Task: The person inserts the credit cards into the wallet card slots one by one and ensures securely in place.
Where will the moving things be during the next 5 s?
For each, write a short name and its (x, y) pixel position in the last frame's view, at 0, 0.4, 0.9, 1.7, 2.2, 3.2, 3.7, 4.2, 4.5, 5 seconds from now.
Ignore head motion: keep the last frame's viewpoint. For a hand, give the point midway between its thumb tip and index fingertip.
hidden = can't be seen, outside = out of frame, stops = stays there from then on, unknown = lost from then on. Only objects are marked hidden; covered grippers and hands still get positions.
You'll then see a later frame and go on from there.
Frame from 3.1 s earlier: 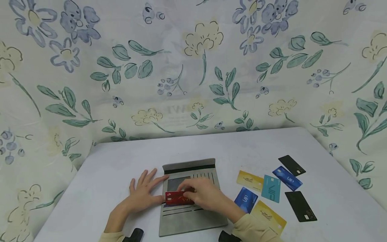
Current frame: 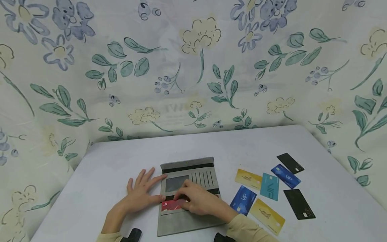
right hand: (168, 201) (168, 204) (166, 211) (165, 218) (165, 218) (167, 218) (187, 207) (217, 176) (229, 172) (240, 175)

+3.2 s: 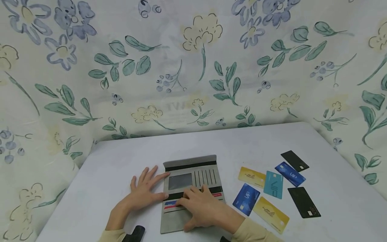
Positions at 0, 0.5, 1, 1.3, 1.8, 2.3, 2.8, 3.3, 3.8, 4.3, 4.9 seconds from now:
yellow credit card: (252, 177) (252, 177) (252, 177) (252, 177) (252, 177) (250, 177) (250, 175) (249, 175) (249, 174) (245, 174) (238, 173)
right hand: (170, 215) (189, 205) (220, 174) (232, 170) (243, 173) (243, 177) (243, 176) (239, 176) (239, 172) (237, 169) (230, 168)

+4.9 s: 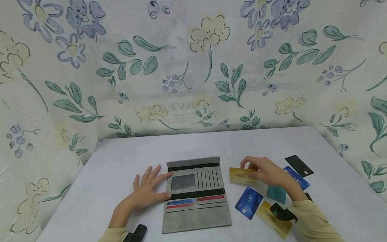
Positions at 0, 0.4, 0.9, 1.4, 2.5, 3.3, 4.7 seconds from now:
yellow credit card: (243, 176) (237, 177) (224, 182) (216, 190) (210, 195) (210, 195) (208, 201)
right hand: (234, 171) (227, 171) (216, 176) (207, 183) (202, 190) (202, 191) (200, 206)

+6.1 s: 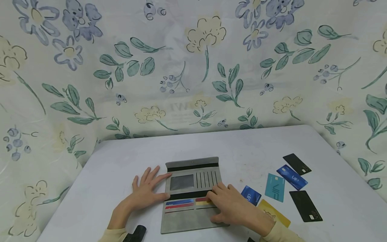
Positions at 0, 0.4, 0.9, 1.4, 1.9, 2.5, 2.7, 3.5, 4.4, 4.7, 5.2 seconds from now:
black credit card: (297, 164) (297, 164) (297, 164) (297, 164) (297, 164) (295, 162) (295, 163) (294, 161) (273, 156) (260, 158) (234, 167)
right hand: (198, 209) (199, 208) (221, 171) (258, 150) (280, 153) (286, 162) (286, 162) (288, 156) (262, 149) (250, 151) (225, 160)

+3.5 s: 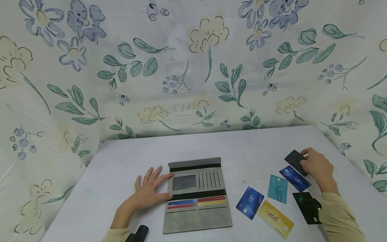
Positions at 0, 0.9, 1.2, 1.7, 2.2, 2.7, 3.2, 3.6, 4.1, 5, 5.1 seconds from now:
black credit card: (298, 162) (276, 157) (263, 159) (237, 167) (218, 175) (195, 184) (183, 200) (180, 202) (177, 204) stops
right hand: (292, 157) (265, 150) (253, 152) (227, 160) (207, 168) (183, 177) (172, 192) (170, 194) (168, 197) (171, 199) (171, 200)

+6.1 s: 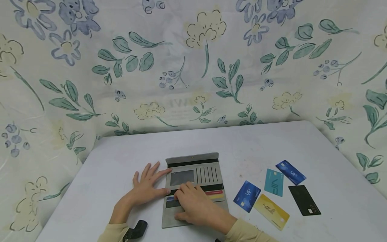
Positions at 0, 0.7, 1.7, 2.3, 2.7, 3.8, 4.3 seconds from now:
right hand: (167, 207) (167, 207) (167, 207) (172, 197) (172, 196) (172, 202) (188, 200)

